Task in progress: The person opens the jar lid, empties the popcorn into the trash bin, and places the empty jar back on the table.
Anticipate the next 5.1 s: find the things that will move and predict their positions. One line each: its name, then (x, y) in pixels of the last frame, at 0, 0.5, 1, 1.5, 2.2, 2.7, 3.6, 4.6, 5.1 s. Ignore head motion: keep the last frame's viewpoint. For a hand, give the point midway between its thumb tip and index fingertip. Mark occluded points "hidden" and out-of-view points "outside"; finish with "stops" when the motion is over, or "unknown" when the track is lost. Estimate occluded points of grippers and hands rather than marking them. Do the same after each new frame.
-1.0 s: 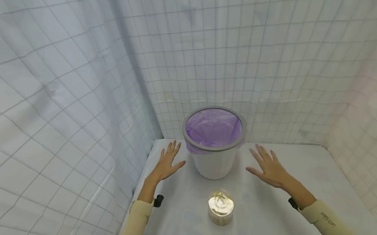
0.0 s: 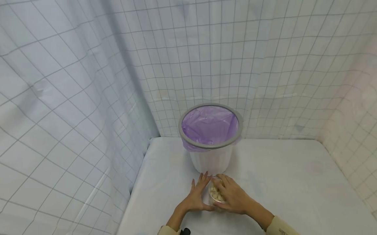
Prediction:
clear plastic jar: (218, 198) (216, 190) (217, 182) (215, 189) (216, 183) (217, 180) (213, 185) (214, 187) (213, 191)
clear round jar lid: (220, 192) (218, 184) (221, 175) (221, 181) (221, 178) (221, 174) (219, 177) (220, 179) (222, 183)
yellow popcorn: (217, 195) (216, 188) (217, 178) (217, 185) (218, 181) (217, 178) (214, 182) (216, 183) (215, 188)
left hand: (207, 192) (212, 185) (214, 179) (215, 183) (213, 179) (214, 177) (213, 182) (214, 183) (212, 187)
right hand: (206, 190) (206, 182) (207, 174) (209, 179) (210, 177) (209, 169) (207, 176) (208, 171) (212, 179)

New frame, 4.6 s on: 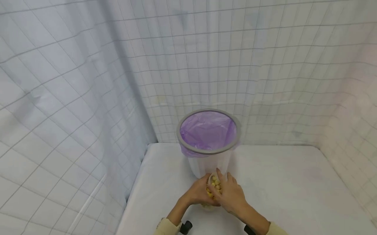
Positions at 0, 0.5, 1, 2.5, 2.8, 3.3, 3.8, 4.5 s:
clear plastic jar: (212, 193) (211, 197) (206, 192) (181, 181) (153, 143) (178, 116) (182, 114) (185, 116)
clear round jar lid: (218, 185) (220, 189) (260, 189) (260, 192) stops
yellow popcorn: (214, 189) (213, 194) (208, 189) (181, 178) (153, 140) (179, 116) (185, 116) (194, 125)
left hand: (212, 189) (210, 193) (203, 188) (177, 176) (149, 138) (174, 114) (181, 115) (184, 116)
right hand: (206, 177) (209, 186) (238, 176) (229, 123) stops

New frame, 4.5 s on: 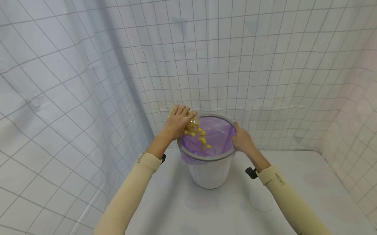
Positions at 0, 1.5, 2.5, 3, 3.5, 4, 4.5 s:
yellow popcorn: (194, 130) (193, 130) (181, 115) (182, 117) (183, 120) (199, 142) hidden
left hand: (185, 121) (189, 119) (191, 123) (194, 124) (195, 126) stops

